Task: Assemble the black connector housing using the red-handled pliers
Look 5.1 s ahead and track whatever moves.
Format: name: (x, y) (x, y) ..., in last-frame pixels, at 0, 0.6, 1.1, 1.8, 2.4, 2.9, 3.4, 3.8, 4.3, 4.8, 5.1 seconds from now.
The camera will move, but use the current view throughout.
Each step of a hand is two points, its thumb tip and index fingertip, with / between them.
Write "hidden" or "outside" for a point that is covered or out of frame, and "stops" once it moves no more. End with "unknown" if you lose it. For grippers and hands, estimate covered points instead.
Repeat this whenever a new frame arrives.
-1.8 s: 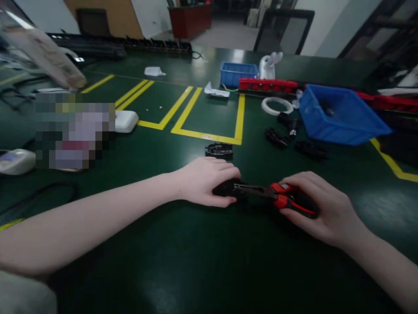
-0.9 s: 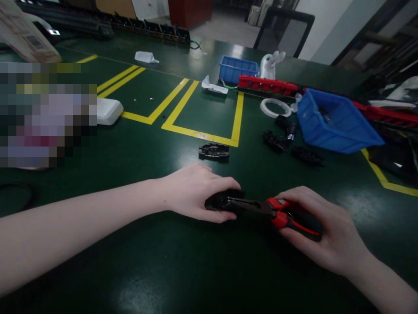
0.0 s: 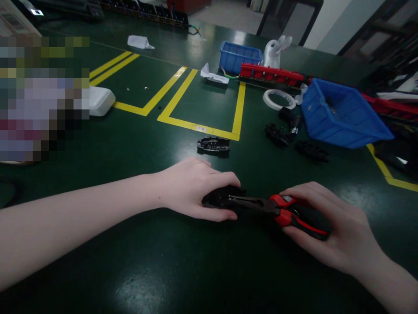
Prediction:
red-handled needle-nose pliers: (277, 208) (277, 211) (275, 211) (286, 197) (287, 180) stops
right hand: (285, 223)/(283, 196) (283, 227)/(282, 198) (283, 227)/(281, 199) (289, 209)/(296, 182) unknown

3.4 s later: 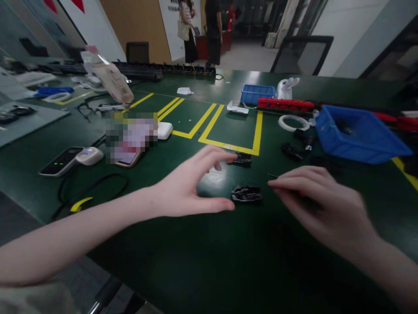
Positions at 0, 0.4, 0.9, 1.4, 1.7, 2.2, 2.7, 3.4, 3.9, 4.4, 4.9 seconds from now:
red-handled needle-nose pliers: (294, 186) (294, 186) (294, 186) (294, 186) (294, 186) (294, 186) (294, 186) (294, 186) (294, 186) (294, 186) (303, 188)
left hand: (236, 211)/(242, 168) (248, 210)/(257, 192) (247, 206)/(252, 199) (247, 206)/(252, 199) (247, 207)/(251, 199) (246, 207)/(251, 199) (247, 207)/(250, 199) (247, 207)/(251, 198) (247, 203)/(253, 193) (245, 203)/(255, 200) unknown
right hand: (278, 197)/(268, 193) (265, 198)/(257, 200) (264, 197)/(260, 200) (269, 198)/(265, 202) (269, 199)/(258, 202) (267, 199)/(259, 190) (263, 199)/(254, 198) (261, 200)/(258, 202) (268, 200)/(260, 190) (304, 205)/(302, 181) (303, 199)/(308, 174)

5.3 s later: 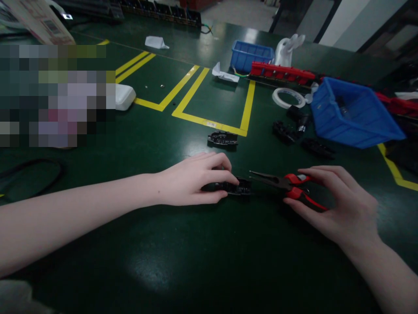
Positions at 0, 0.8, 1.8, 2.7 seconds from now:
red-handled needle-nose pliers: (291, 186) (285, 198) (286, 200) (289, 198)
left hand: (226, 195)/(237, 185) (224, 197)/(235, 189) (223, 198)/(235, 191) (227, 200)/(242, 174)
right hand: (287, 196)/(298, 174) (281, 209)/(295, 188) (286, 211)/(300, 185) (294, 207)/(300, 187)

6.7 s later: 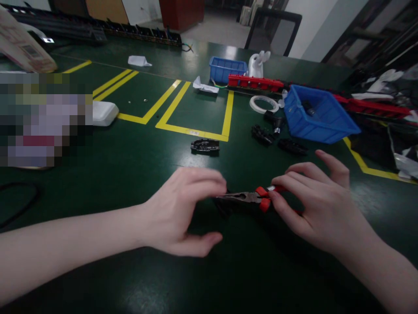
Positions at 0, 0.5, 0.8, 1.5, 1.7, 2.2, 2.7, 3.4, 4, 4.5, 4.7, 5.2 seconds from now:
black connector housing: (223, 201) (218, 197) (218, 199) (214, 201) (214, 201) (212, 197) (213, 197) (213, 200) stops
left hand: (222, 227)/(226, 176) (230, 220)/(227, 166) (223, 218)/(231, 176) (216, 216)/(235, 180) (216, 217)/(232, 183) (219, 212)/(219, 185) (217, 210)/(220, 189) (218, 214)/(209, 195) stops
right hand: (272, 192)/(273, 192) (270, 194)/(271, 191) (275, 196)/(275, 189) (270, 196)/(266, 186) (270, 194)/(270, 186) (273, 196)/(270, 188) (275, 198)/(272, 189) (273, 200)/(271, 191) (270, 201)/(266, 192) stops

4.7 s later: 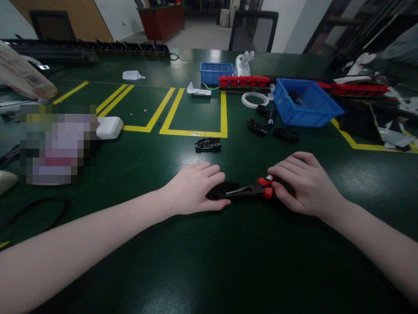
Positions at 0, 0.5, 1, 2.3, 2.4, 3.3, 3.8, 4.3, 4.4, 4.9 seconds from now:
red-handled needle-nose pliers: (263, 188) (263, 188) (265, 187) (270, 176) (270, 174) (262, 172) (258, 173) (259, 172) (262, 173) (260, 180)
black connector housing: (223, 191) (222, 192) (222, 191) (222, 189) (222, 187) (218, 189) (215, 191) (213, 183) stops
left hand: (229, 203)/(217, 188) (228, 202)/(218, 189) (229, 203)/(218, 188) (228, 199)/(217, 185) (228, 198)/(217, 185) (223, 199)/(215, 186) (219, 200)/(214, 186) (220, 193)/(212, 182) stops
right hand: (273, 183)/(268, 177) (272, 183)/(267, 177) (273, 181)/(268, 175) (280, 173)/(277, 164) (280, 171)/(278, 163) (278, 178)/(270, 178) (264, 187)/(265, 148) (266, 183)/(271, 158) (270, 183)/(275, 155) (269, 189)/(271, 163)

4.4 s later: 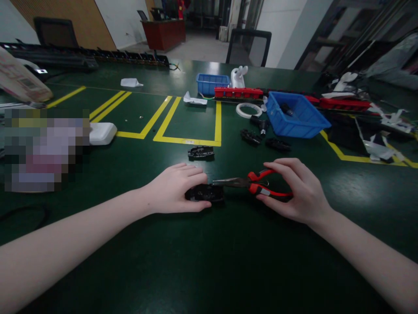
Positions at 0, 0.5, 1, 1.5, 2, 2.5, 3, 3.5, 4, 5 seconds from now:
red-handled needle-nose pliers: (253, 183) (250, 191) (248, 193) (250, 192) stops
right hand: (260, 194)/(265, 165) (259, 199)/(261, 173) (257, 203)/(258, 178) (257, 198)/(258, 177) (258, 198)/(259, 179) (257, 201)/(258, 181) (259, 201)/(257, 180) (261, 198)/(260, 177) stops

